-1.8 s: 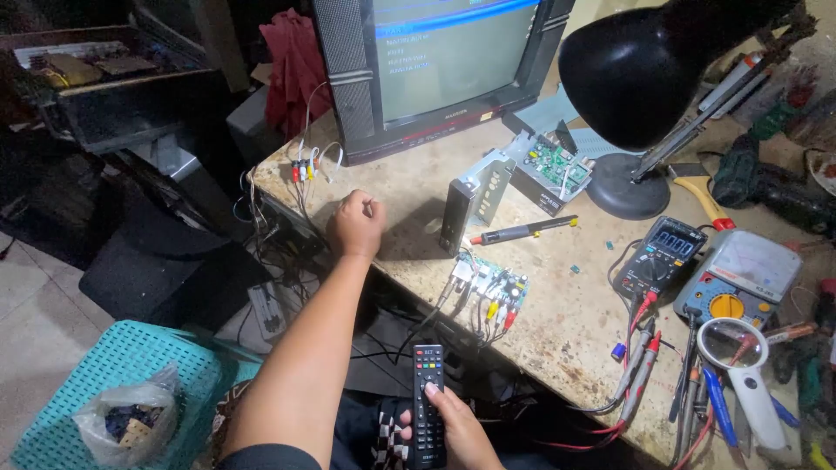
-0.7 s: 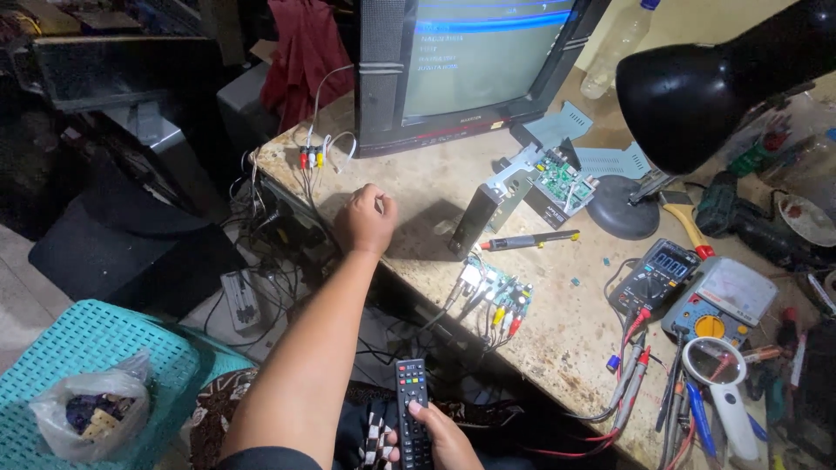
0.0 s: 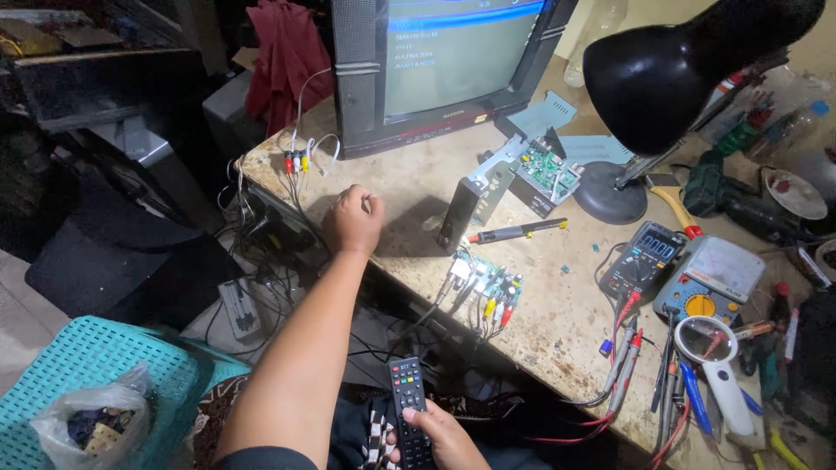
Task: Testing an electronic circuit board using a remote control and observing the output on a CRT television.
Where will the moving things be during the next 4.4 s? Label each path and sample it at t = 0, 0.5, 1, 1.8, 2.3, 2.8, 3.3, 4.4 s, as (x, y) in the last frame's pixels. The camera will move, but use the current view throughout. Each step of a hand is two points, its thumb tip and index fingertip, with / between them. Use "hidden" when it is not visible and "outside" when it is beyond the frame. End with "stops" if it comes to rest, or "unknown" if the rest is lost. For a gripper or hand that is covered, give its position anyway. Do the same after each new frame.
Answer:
black remote control: (411, 414) (403, 418) (408, 410) (398, 416) (500, 404) (431, 445) (442, 419) (434, 391)
right hand: (404, 406)/(396, 402) (393, 420)/(394, 418) (400, 414)/(395, 405) (390, 420)/(387, 415) (502, 396)/(487, 389) (434, 426)/(421, 438) (441, 422)/(428, 410) (448, 384)/(425, 373)

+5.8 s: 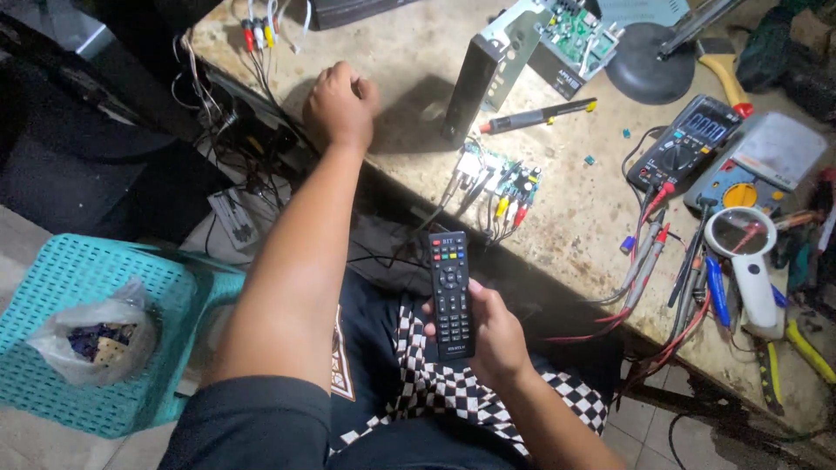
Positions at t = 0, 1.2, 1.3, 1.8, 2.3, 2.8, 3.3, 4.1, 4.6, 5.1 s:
black remote control: (452, 295) (446, 308) (447, 308) (451, 311) (450, 316) (448, 319) (446, 321) (440, 317) stops
right hand: (477, 286)/(439, 279) (453, 295)/(435, 291) (453, 294)/(438, 295) (447, 292)/(445, 302) (446, 294)/(443, 308) (450, 286)/(438, 308) (447, 291)/(435, 311) (437, 301)/(427, 303) (443, 298)/(432, 315) (441, 298)/(423, 314)

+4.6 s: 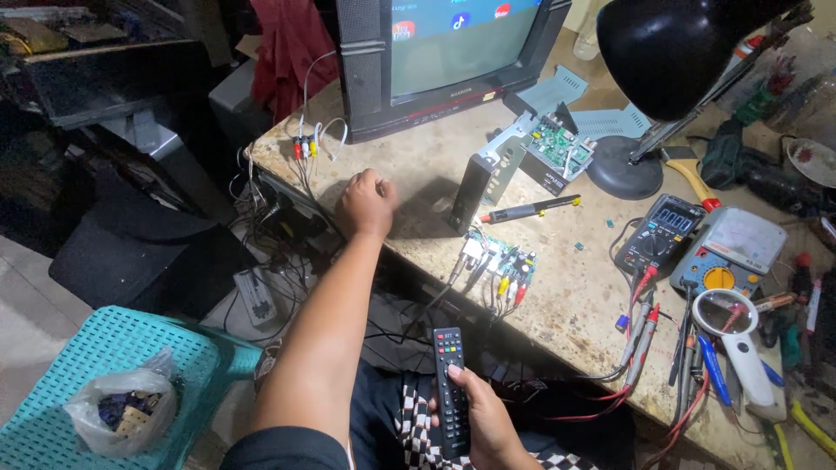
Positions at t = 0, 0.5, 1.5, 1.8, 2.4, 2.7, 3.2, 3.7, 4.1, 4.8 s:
black remote control: (452, 390) (447, 391) (448, 393) (452, 393) (568, 312) (588, 297) (594, 301) stops
right hand: (452, 368)/(442, 384) (450, 367)/(433, 383) (444, 374)/(440, 382) (449, 377)/(442, 385) (566, 304)/(560, 302) (585, 288)/(576, 289) (595, 291)/(585, 290) stops

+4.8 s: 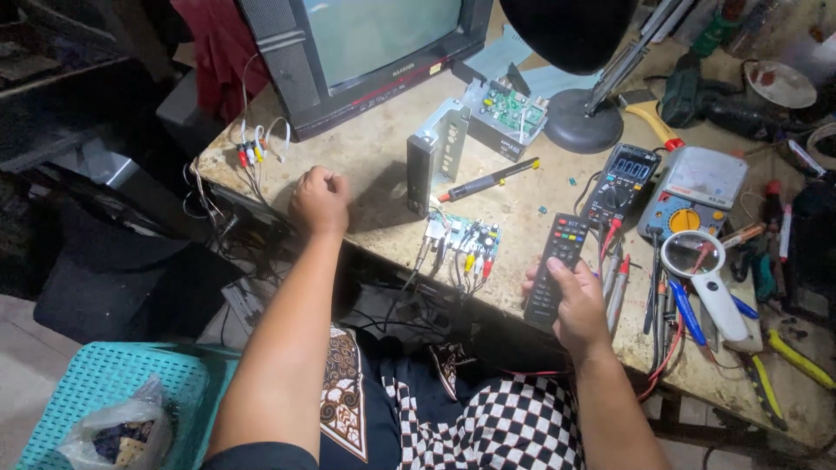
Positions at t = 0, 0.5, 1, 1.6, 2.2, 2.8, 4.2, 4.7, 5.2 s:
black remote control: (555, 270) (555, 269) (557, 271) (559, 273) (552, 287) (555, 276) (554, 271) (552, 271) (554, 286)

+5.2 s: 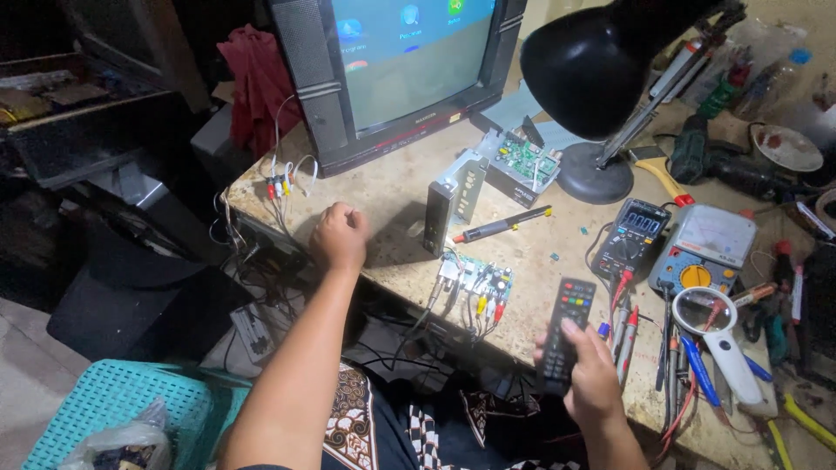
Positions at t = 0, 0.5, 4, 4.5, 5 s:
black remote control: (566, 336) (454, 434) (549, 338) stops
right hand: (567, 323)/(553, 317) (452, 419)/(435, 448) unknown

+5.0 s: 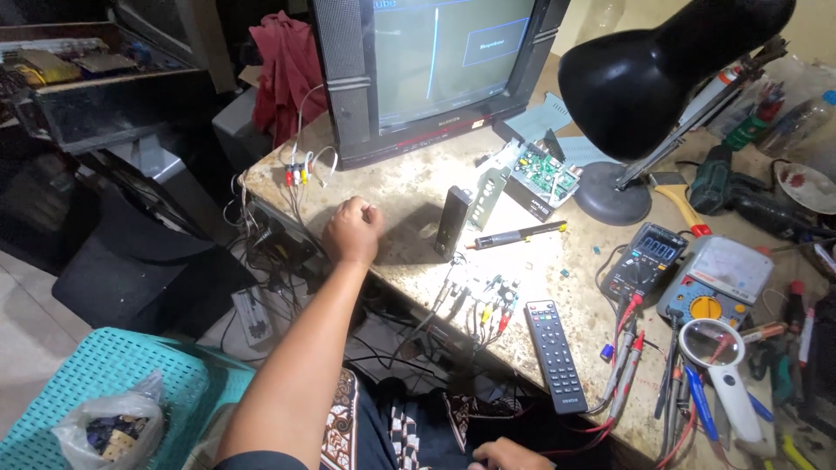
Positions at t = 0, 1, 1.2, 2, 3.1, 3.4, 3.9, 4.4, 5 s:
black remote control: (555, 355) (578, 317) (571, 320) (563, 319) (560, 320) (545, 335) (557, 342) stops
desoldering pump with orange tip: (517, 235) (517, 235) (517, 235) (517, 235) (517, 235) (517, 235) (517, 235) (517, 235) (546, 239)
right hand: (477, 461)/(476, 447) (577, 316)/(588, 298) (570, 317)/(585, 295) (555, 324)/(572, 300) (555, 320)/(574, 296) (524, 340)/(558, 313) (564, 282)/(550, 271) (571, 275)/(570, 278) (555, 238)/(554, 236)

